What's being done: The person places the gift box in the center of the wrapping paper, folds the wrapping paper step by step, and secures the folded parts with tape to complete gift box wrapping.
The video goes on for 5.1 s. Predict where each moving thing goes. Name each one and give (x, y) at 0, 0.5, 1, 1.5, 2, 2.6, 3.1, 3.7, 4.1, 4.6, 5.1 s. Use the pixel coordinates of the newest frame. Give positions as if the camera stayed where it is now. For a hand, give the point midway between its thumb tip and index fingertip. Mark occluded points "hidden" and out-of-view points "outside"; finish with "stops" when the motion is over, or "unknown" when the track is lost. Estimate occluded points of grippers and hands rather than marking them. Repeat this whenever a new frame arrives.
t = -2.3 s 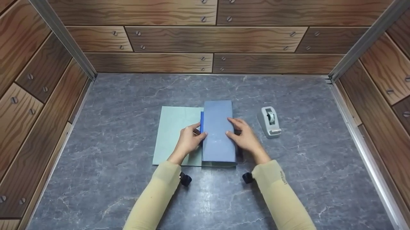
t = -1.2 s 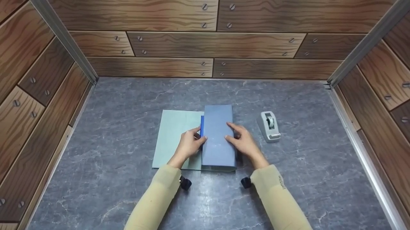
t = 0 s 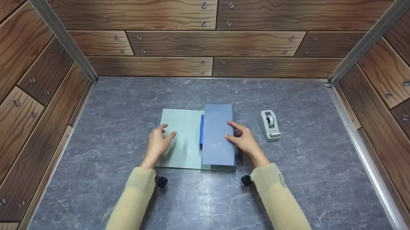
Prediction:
blue wrapping paper with pale green inside: (205, 138) (205, 138) (205, 138) (206, 138) (208, 138) (210, 137) (211, 136) stops
left hand: (179, 130) (166, 129) (167, 134) (174, 136) (186, 135) (202, 134) (213, 136) (210, 134) (205, 131) (209, 131) (209, 131)

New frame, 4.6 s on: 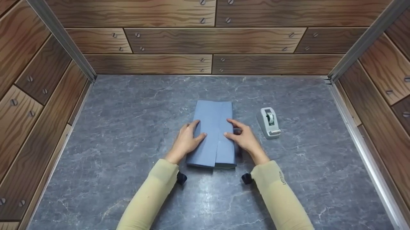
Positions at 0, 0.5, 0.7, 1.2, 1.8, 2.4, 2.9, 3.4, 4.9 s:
left hand: (208, 129) (209, 129) (209, 129) (210, 128) (213, 129) (217, 131) (218, 131) stops

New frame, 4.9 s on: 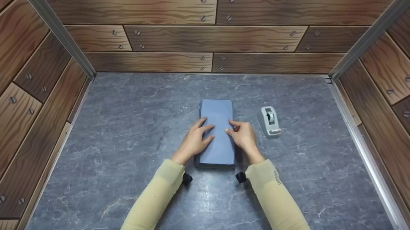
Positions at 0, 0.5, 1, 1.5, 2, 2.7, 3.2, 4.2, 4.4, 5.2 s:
right hand: (233, 127) (233, 127) (235, 130) (257, 132) (282, 128) (279, 129) (280, 131) (280, 129) (281, 129) (281, 134)

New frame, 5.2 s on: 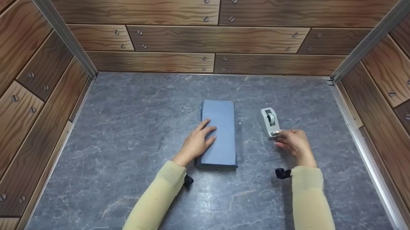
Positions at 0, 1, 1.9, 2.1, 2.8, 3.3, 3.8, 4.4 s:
piece of clear tape: (277, 133) hidden (279, 136) (279, 135) (277, 140) (266, 137) (248, 135) (236, 128)

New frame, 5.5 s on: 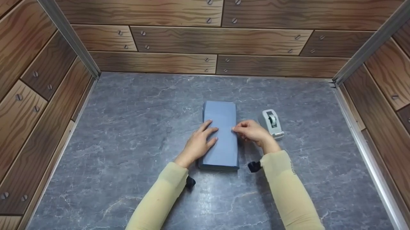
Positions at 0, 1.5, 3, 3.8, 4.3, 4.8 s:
right hand: (239, 134) (241, 135) (245, 141) (243, 140) (242, 139) (238, 138)

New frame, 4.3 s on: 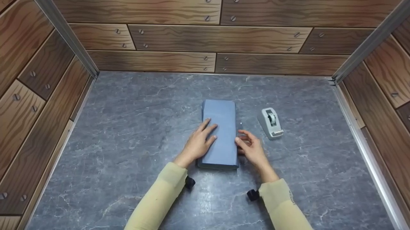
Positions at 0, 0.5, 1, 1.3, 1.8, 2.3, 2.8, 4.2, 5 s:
blue wrapping paper with pale green inside: (219, 133) (219, 133) (220, 128) (219, 125) stops
left hand: (222, 133) (215, 134) (215, 131) (215, 129) (215, 128) (214, 131) (214, 132) (217, 130) (217, 130)
right hand: (241, 137) (238, 137) (237, 133) (235, 131) (235, 129) (236, 132) (236, 133) (237, 131) (240, 134)

